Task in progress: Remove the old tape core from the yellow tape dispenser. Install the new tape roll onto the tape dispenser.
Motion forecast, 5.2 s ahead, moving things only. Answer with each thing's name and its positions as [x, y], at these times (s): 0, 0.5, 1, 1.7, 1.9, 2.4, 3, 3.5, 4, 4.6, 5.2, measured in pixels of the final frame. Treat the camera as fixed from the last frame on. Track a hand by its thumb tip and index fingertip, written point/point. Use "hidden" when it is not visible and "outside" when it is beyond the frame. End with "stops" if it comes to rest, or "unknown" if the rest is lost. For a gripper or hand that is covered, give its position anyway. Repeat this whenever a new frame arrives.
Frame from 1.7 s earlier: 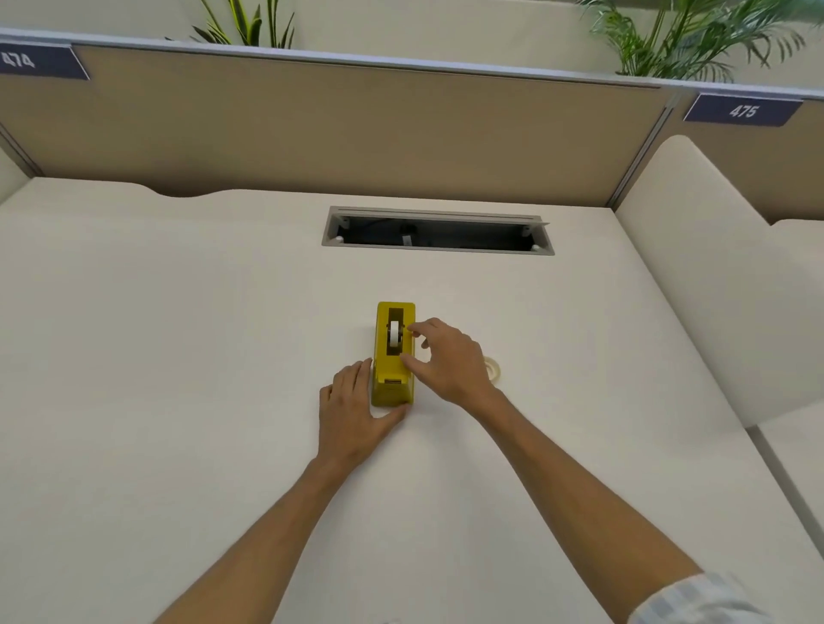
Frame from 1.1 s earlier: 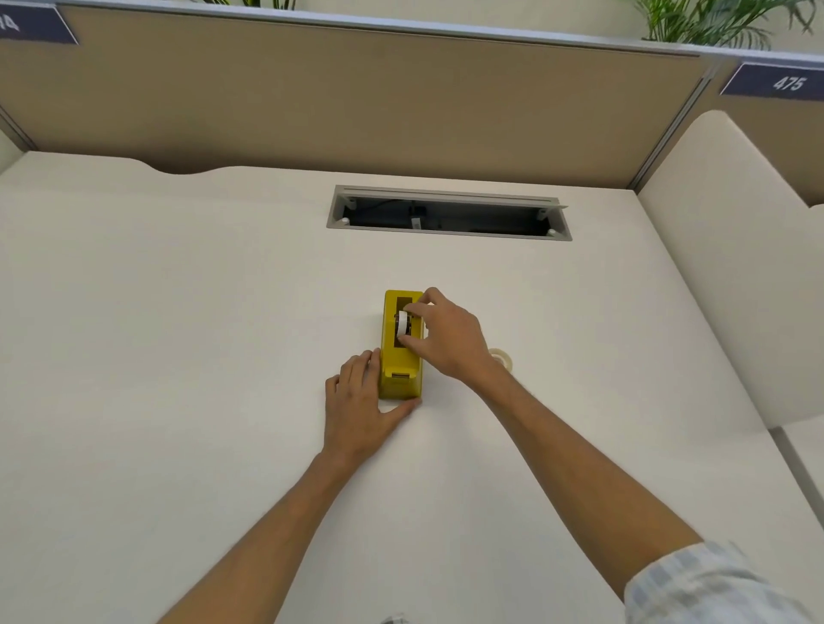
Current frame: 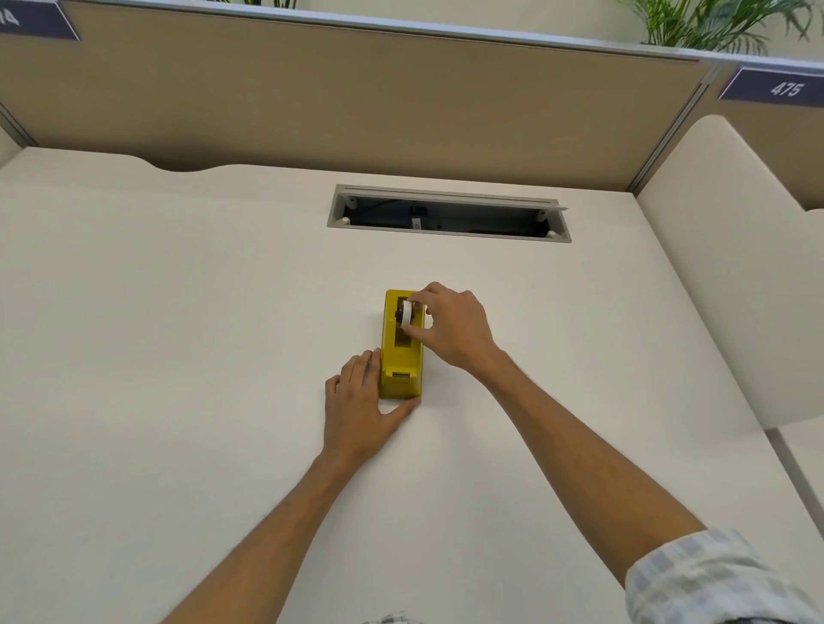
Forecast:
white empty tape core: [407, 313] [404, 310] [406, 331] [426, 353] [438, 355] [475, 399] [492, 423] stops
black dispenser spindle: [402, 313] [405, 311] [404, 331] [417, 352] [420, 356] [414, 366] [420, 381] [422, 375] [420, 378] [441, 385] [439, 381]
cream translucent tape roll: [500, 364] [500, 364] [500, 364] [500, 364] [500, 364] [500, 364] [500, 364] [497, 366] [491, 362] [459, 387] [446, 385]
left hand: [417, 396]/[378, 353] [405, 401]/[378, 348] [384, 341]/[386, 320] [410, 361]/[414, 341] [407, 361]/[412, 341] [405, 373]/[412, 351] [411, 384]/[420, 365] [411, 379]/[419, 359] [411, 383]/[418, 361] [430, 389]/[435, 364] [432, 391]/[439, 365]
right hand: [400, 322]/[409, 298] [397, 319]/[409, 295] [404, 347]/[408, 315] [425, 377]/[428, 335] [434, 380]/[441, 338] [469, 424]/[476, 389] [484, 445]/[492, 412] [487, 383]/[508, 350] [485, 375]/[493, 353] [458, 408]/[463, 372] [448, 412]/[452, 364]

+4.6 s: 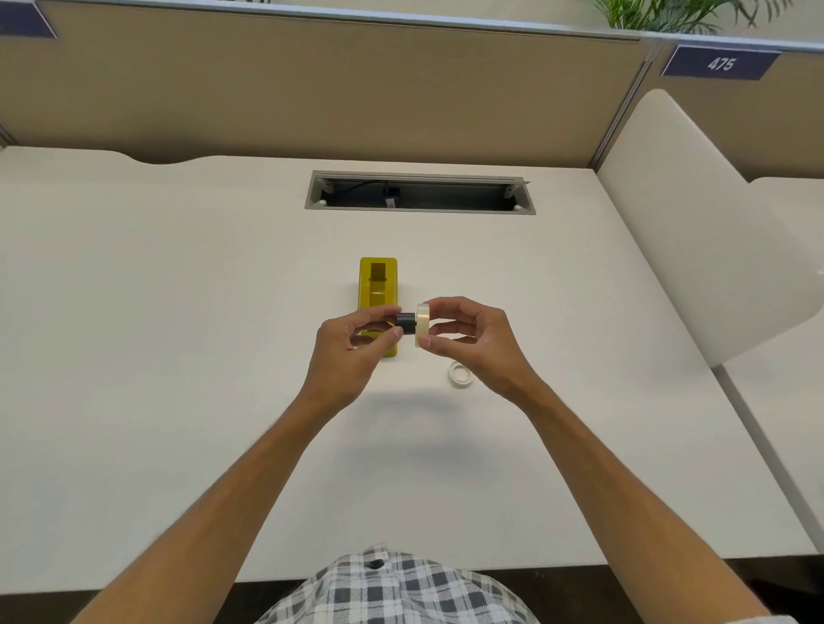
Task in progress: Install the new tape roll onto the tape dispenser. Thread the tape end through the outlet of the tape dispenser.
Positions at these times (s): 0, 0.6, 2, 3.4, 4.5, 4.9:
white empty tape core: [460, 374] [460, 374] [460, 374] [460, 374] [467, 333] [466, 316]
black dispenser spindle: [406, 323] [403, 319] [377, 279] stops
cream translucent tape roll: [422, 324] [411, 323] [380, 281] stops
left hand: [396, 327]/[400, 306] [398, 328]/[404, 306] [373, 282]/[374, 269] [363, 287]/[363, 269] [340, 352]/[337, 328] [343, 336]/[339, 313]
right hand: [422, 341]/[425, 312] [412, 344]/[415, 305] [382, 286]/[384, 274] [389, 286]/[388, 277] [460, 344]/[458, 324] [453, 326]/[454, 305]

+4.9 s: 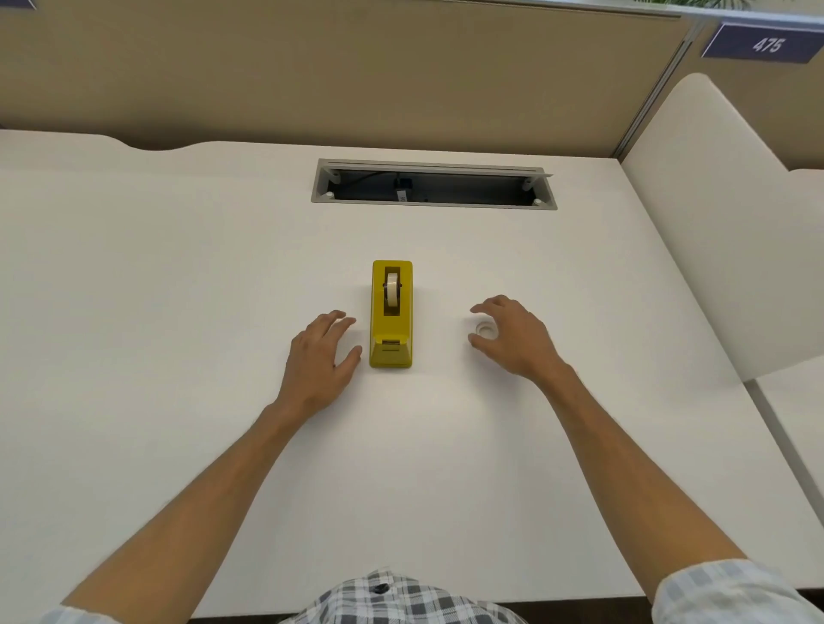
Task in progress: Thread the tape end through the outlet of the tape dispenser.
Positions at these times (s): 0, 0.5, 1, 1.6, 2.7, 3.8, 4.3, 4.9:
left hand: [356, 347]/[351, 320] [395, 287]/[384, 261] [399, 294]/[392, 272] [398, 299]/[393, 272] [400, 290]/[396, 270] [397, 291]/[393, 272] [398, 299]/[393, 271] [402, 301]/[398, 271]
right hand: [472, 335]/[473, 312] [398, 283]/[399, 280] [396, 274]/[398, 276] [397, 274]/[404, 279] [400, 275]/[409, 281] [397, 277]/[401, 283] [394, 274]/[402, 281] [397, 283]/[398, 282]

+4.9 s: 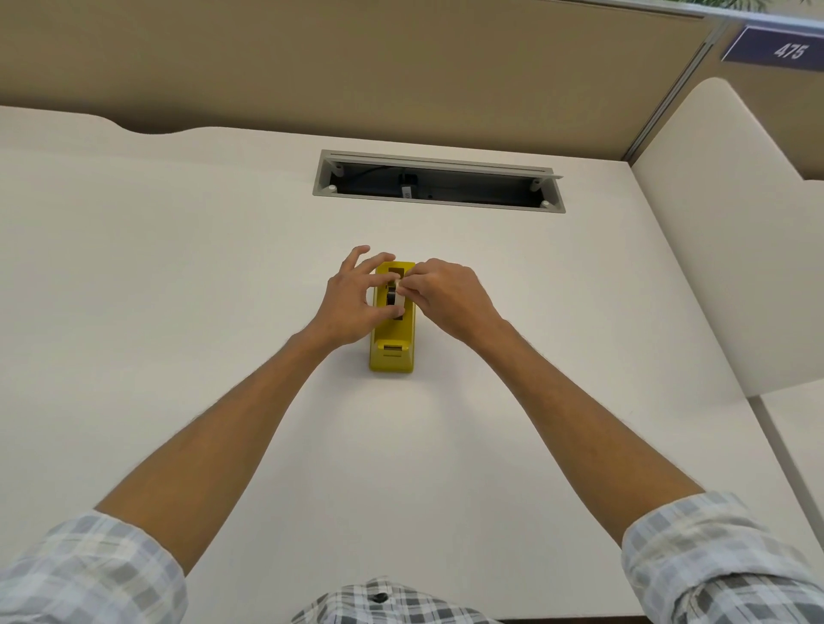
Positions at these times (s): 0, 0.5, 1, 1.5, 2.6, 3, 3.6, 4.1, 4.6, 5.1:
left hand: [406, 304]/[402, 273] [402, 304]/[402, 274] [402, 305]/[403, 275] [402, 307]/[404, 279] [404, 303]/[399, 269] [400, 306]/[398, 278] [399, 296]/[393, 258] [397, 294]/[394, 266] [402, 298]/[398, 273] [399, 296]/[398, 273]

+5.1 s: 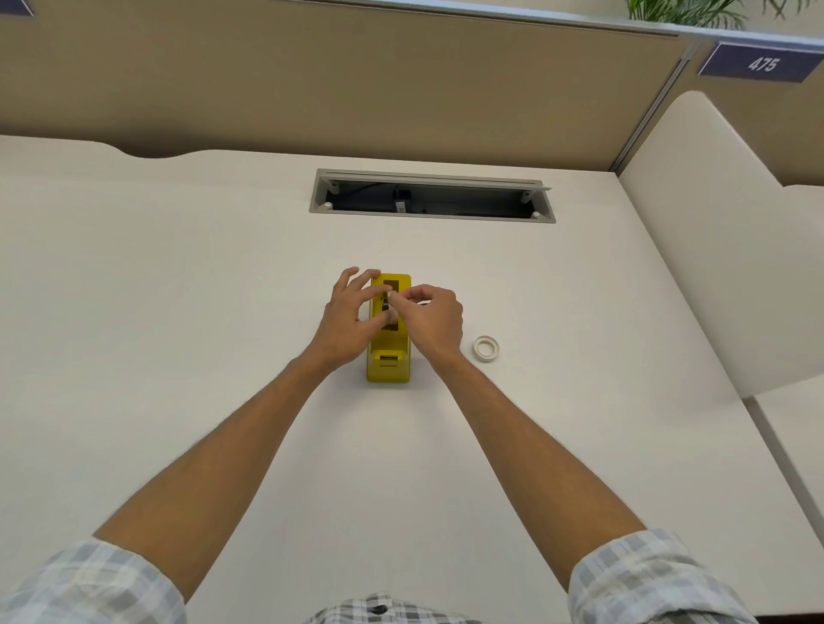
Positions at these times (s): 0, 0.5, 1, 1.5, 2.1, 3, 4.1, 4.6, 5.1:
left hand: [394, 307]/[392, 285] [399, 311]/[391, 280] [398, 310]/[390, 281] [397, 312]/[394, 287] [397, 310]/[393, 284] [401, 316]/[380, 270] [397, 319]/[391, 288] stops

